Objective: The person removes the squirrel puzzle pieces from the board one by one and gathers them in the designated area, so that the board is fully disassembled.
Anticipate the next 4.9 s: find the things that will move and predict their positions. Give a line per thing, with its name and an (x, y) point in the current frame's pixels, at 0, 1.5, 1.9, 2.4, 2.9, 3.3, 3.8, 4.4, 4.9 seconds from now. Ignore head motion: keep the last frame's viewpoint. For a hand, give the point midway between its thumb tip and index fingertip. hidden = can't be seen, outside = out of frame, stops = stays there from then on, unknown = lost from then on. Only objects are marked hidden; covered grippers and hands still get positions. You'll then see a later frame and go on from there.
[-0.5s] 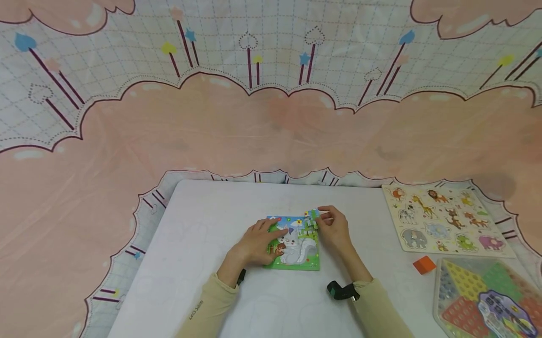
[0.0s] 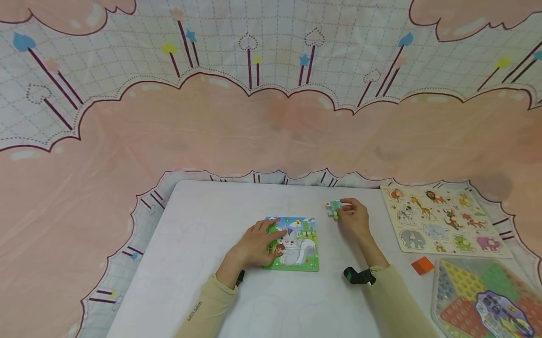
puzzle piece with sun and trees: (334, 208) (363, 201) stops
right hand: (334, 205) (363, 199) (359, 200) (359, 201) (360, 201) (354, 197) (311, 219) (302, 244) (303, 241)

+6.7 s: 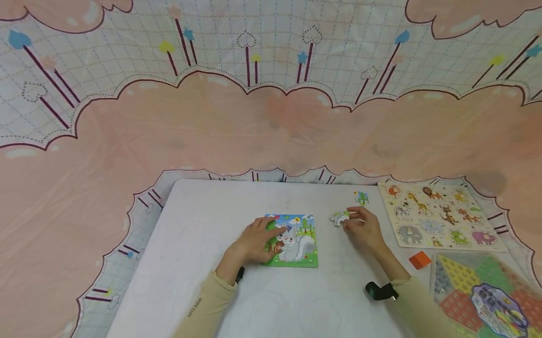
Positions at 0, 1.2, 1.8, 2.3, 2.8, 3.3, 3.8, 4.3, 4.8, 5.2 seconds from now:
puzzle piece with squirrel tail tip: (340, 218) (363, 212) (364, 213) (364, 213) (361, 211) (360, 212) (363, 213) stops
right hand: (340, 215) (358, 211) (359, 213) (359, 211) (351, 210) (352, 211) (358, 212) (359, 211) (361, 208) (338, 212)

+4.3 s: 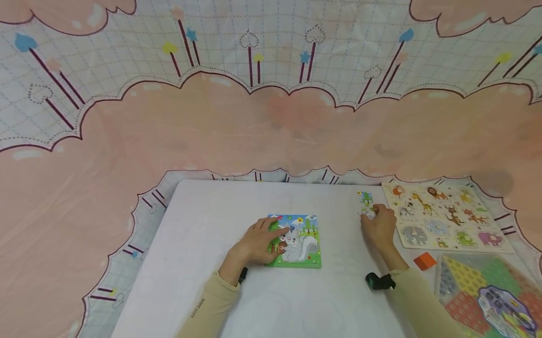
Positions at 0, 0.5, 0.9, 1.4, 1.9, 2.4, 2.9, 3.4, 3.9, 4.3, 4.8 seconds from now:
puzzle piece with grass and tail base: (312, 257) (312, 257) (312, 257) (312, 257) (311, 255) (311, 252) (309, 248) (332, 235) (360, 230) (368, 227) (373, 227)
right hand: (363, 211) (364, 209) (341, 213) (312, 235) (300, 249) (299, 251) (302, 245) (326, 229) (356, 224) (363, 222) (367, 223)

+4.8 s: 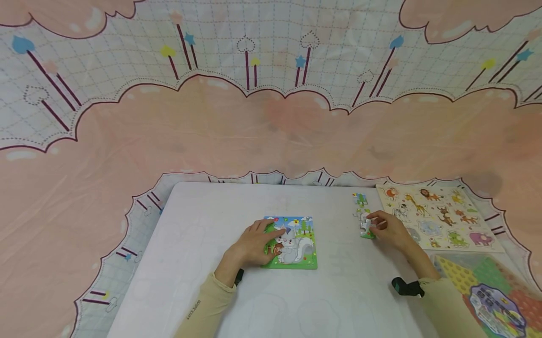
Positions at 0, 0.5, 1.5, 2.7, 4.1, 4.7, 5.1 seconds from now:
right hand: (362, 224) (362, 225) (362, 225) (357, 228) (319, 227) (294, 229) (290, 230)

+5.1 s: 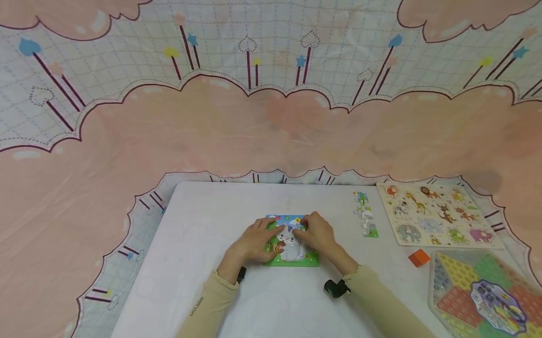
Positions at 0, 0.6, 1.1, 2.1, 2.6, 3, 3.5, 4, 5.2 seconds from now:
puzzle piece with blue sky: (291, 222) (292, 222) (291, 221) (301, 214) (331, 201) (342, 198) stops
right hand: (291, 228) (289, 229) (290, 227) (305, 214) (334, 200) (344, 197) (343, 197) (341, 198) (322, 207)

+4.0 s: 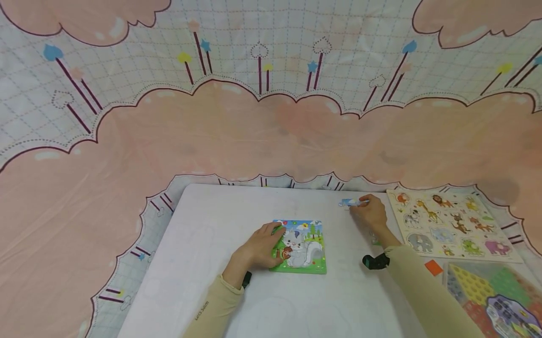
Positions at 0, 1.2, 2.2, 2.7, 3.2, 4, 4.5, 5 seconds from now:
right hand: (350, 204) (330, 212) (332, 214) (333, 213) (333, 213) (334, 213) (334, 211) (322, 213)

